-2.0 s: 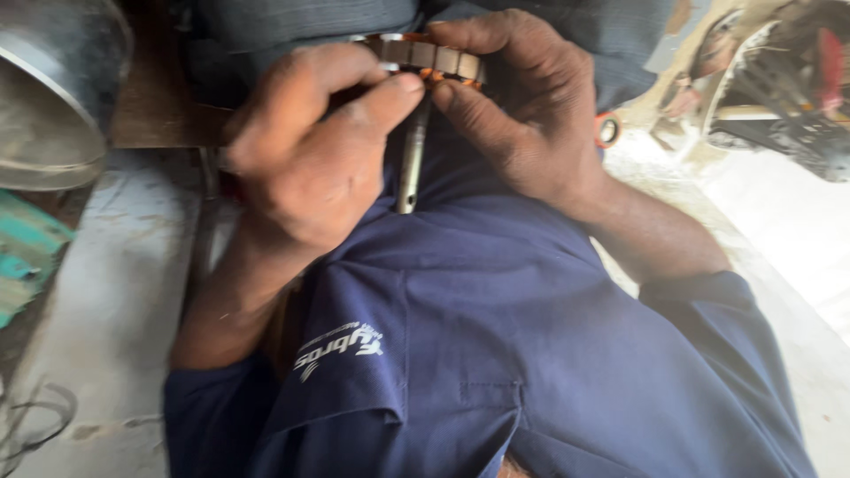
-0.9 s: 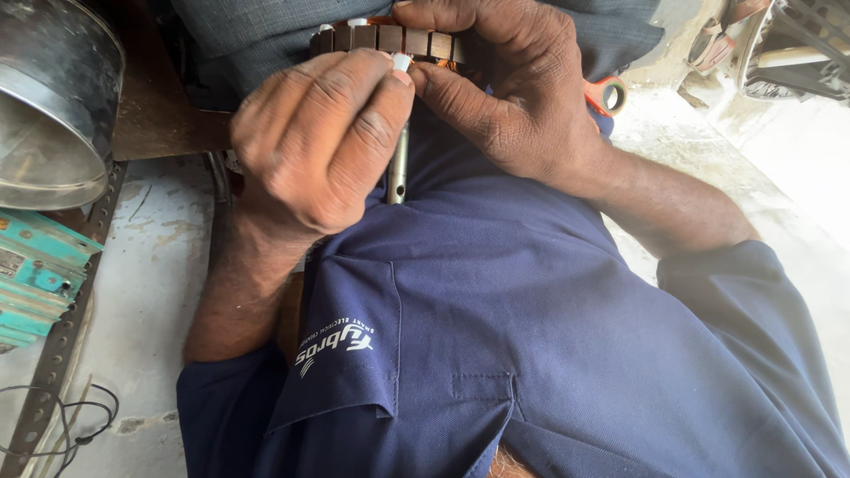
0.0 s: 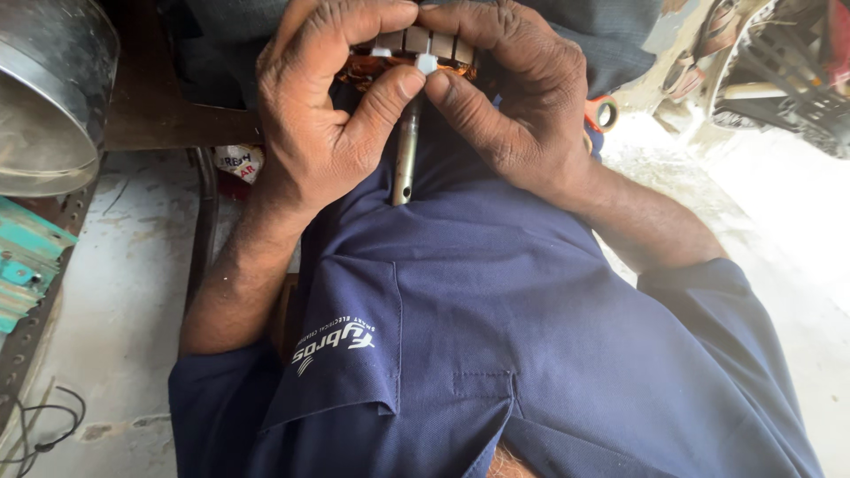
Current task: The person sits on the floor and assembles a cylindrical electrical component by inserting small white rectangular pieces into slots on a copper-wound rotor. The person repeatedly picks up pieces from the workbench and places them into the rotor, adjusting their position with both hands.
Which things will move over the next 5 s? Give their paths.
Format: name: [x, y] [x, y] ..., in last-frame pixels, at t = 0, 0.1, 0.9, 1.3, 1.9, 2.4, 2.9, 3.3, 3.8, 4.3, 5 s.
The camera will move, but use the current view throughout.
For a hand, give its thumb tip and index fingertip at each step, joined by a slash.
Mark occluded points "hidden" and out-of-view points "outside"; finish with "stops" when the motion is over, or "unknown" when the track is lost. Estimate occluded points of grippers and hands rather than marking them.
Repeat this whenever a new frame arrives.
copper-wound rotor with metal shaft: [409, 61] [407, 60] [406, 61] [417, 55] [395, 62] [407, 66] [394, 64] [388, 52] [405, 116] [394, 119] [388, 76]
small white insulation piece: [426, 62] [423, 59] [422, 60] [430, 45] hidden hidden [409, 61] [404, 32] [437, 185] [414, 133] [388, 73]
left hand: [419, 68]/[398, 16] [420, 61]/[402, 19] [416, 58]/[402, 31] [419, 40]/[415, 28] [438, 69]/[419, 64] [425, 65]/[402, 80] [397, 48]/[381, 23] [394, 31]/[384, 19] [431, 186]/[387, 161] [449, 233]/[374, 225] [382, 69]/[360, 51]
right hand: [428, 85]/[430, 19] [429, 75]/[432, 21] [441, 73]/[430, 21] [439, 59]/[435, 12] [425, 85]/[419, 21] [414, 84]/[407, 25] [418, 70]/[411, 17] [422, 42]/[413, 11] [439, 190]/[465, 117] [448, 212]/[474, 169] [388, 102]/[400, 53]

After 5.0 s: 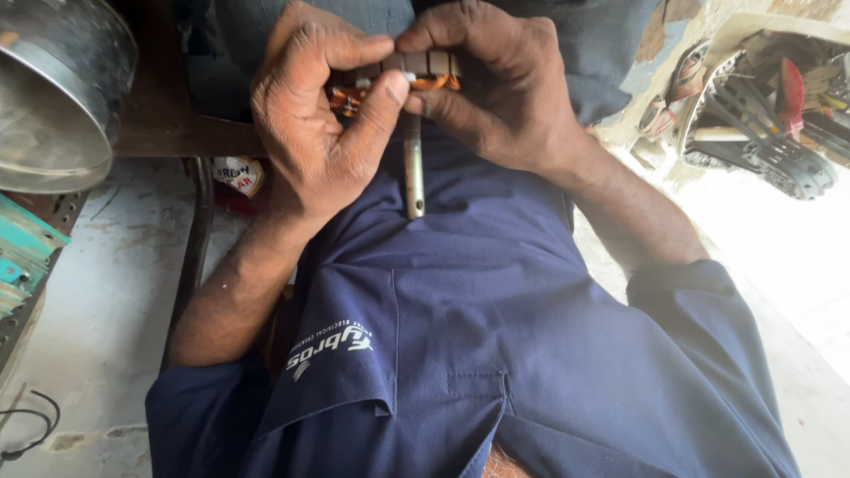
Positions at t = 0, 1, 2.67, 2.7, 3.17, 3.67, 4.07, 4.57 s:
copper-wound rotor with metal shaft: [405, 80] [417, 69] [400, 111] [400, 111] [403, 114] [408, 97] [405, 80] [410, 72]
left hand: [400, 73]/[382, 54] [385, 67]/[408, 75] unknown
right hand: [404, 104]/[418, 59] [447, 85]/[438, 44] [430, 105]/[411, 72] [430, 105]/[411, 73] [434, 108]/[416, 75] [448, 99]/[425, 65] [445, 81]/[436, 43] [438, 91]/[434, 56]

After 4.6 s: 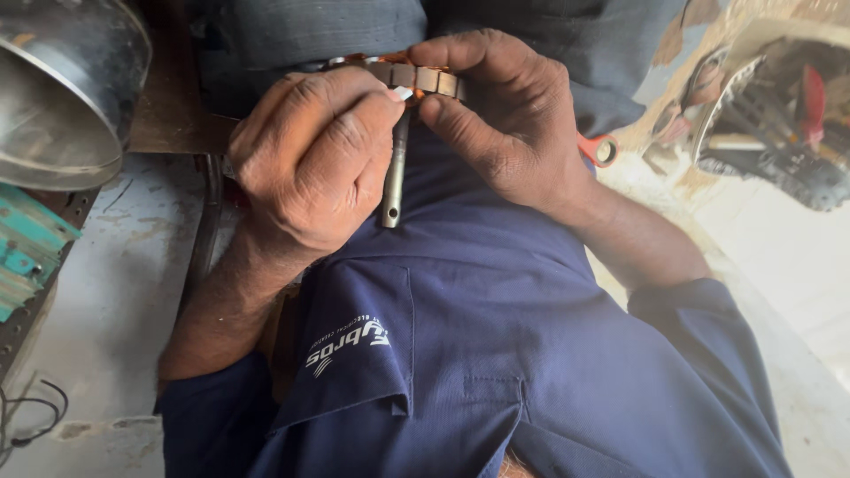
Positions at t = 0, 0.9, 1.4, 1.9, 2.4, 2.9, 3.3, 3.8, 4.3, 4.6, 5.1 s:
copper-wound rotor with metal shaft: [398, 88] [398, 79] [410, 75] [402, 82] [404, 85] [405, 71] [414, 81] [416, 78] [419, 87] [417, 84] [386, 121]
small white insulation piece: [402, 93] [419, 90] [425, 81] [420, 83] [406, 80] hidden hidden hidden hidden hidden hidden
left hand: [391, 86]/[392, 89] [432, 97]/[423, 93] [428, 111]/[420, 97] [419, 78]/[397, 54] [403, 84]/[387, 58] [374, 82]/[392, 64] [370, 75]/[395, 71] [389, 85]/[407, 89] [405, 96]/[445, 87] [395, 81]/[434, 56] unknown
right hand: [428, 109]/[424, 71] [429, 97]/[427, 56] [438, 98]/[436, 55] [426, 98]/[429, 56] [422, 110]/[421, 55] [410, 91]/[398, 39] [451, 109]/[436, 36] [441, 100]/[439, 61] [455, 118]/[436, 60] [450, 100]/[425, 58] [425, 115]/[403, 82]

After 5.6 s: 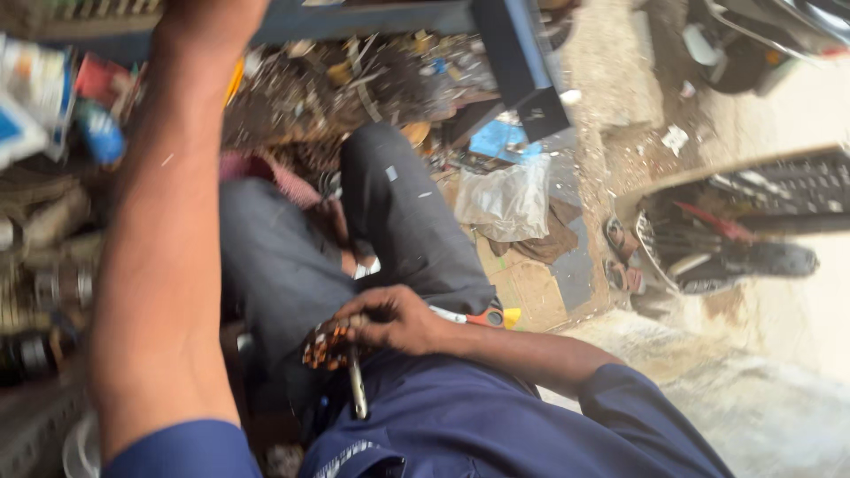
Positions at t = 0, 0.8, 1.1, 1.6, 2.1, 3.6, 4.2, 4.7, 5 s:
orange-handled scissors: [473, 317] [439, 308] [451, 321] [403, 318] [375, 314] hidden [465, 312] stops
small white insulation piece: hidden [329, 272] [344, 282] [347, 287] [342, 282] [358, 297] [360, 288] hidden hidden
right hand: [350, 331]/[337, 319] [443, 323]/[435, 309] [468, 340]/[457, 323] [412, 345]/[391, 301] [374, 341]/[352, 296] [369, 304]/[364, 294] [368, 301]/[367, 293] [372, 315]/[356, 293] [343, 356]/[325, 324]

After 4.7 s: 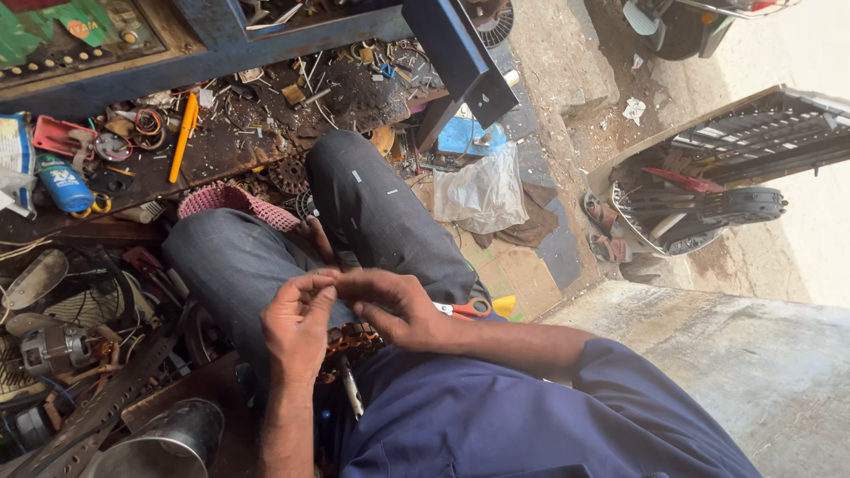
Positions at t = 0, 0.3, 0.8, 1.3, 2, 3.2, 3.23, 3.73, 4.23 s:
copper-wound rotor with metal shaft: [345, 347] [335, 347] [324, 328] [319, 335] [314, 329] [312, 319] stops
small white insulation piece: hidden hidden hidden [309, 340] [309, 329] [308, 308] [309, 310] hidden hidden
left hand: [329, 285]/[327, 274] [307, 282]/[300, 272] [287, 342]/[286, 337] [309, 346]/[307, 346] [313, 335]/[308, 332] [306, 312]/[297, 317] [306, 312]/[297, 316] [307, 328]/[305, 322] [300, 333]/[301, 325]
right hand: [361, 307]/[341, 287] [337, 350]/[318, 323] [334, 329]/[315, 313] [330, 335]/[313, 325] [326, 329]/[317, 319] [317, 315]/[313, 307] [317, 316]/[312, 307] [326, 331]/[309, 311] [325, 324]/[309, 302]

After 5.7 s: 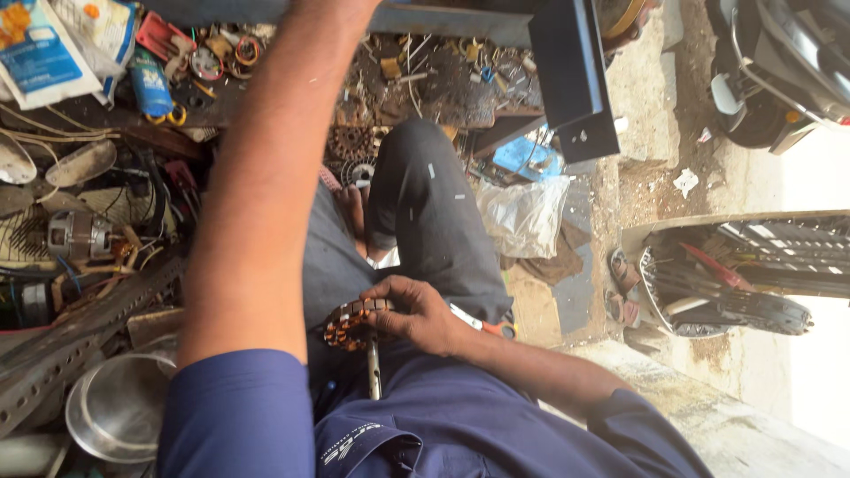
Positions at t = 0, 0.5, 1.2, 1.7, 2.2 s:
orange-handled scissors: [483, 325] [483, 325] [483, 325] [478, 329] [463, 298]
right hand: [374, 317]/[364, 302] [377, 324]/[368, 306] [353, 331]/[343, 311] [485, 348]/[480, 329] [471, 330]/[463, 281]

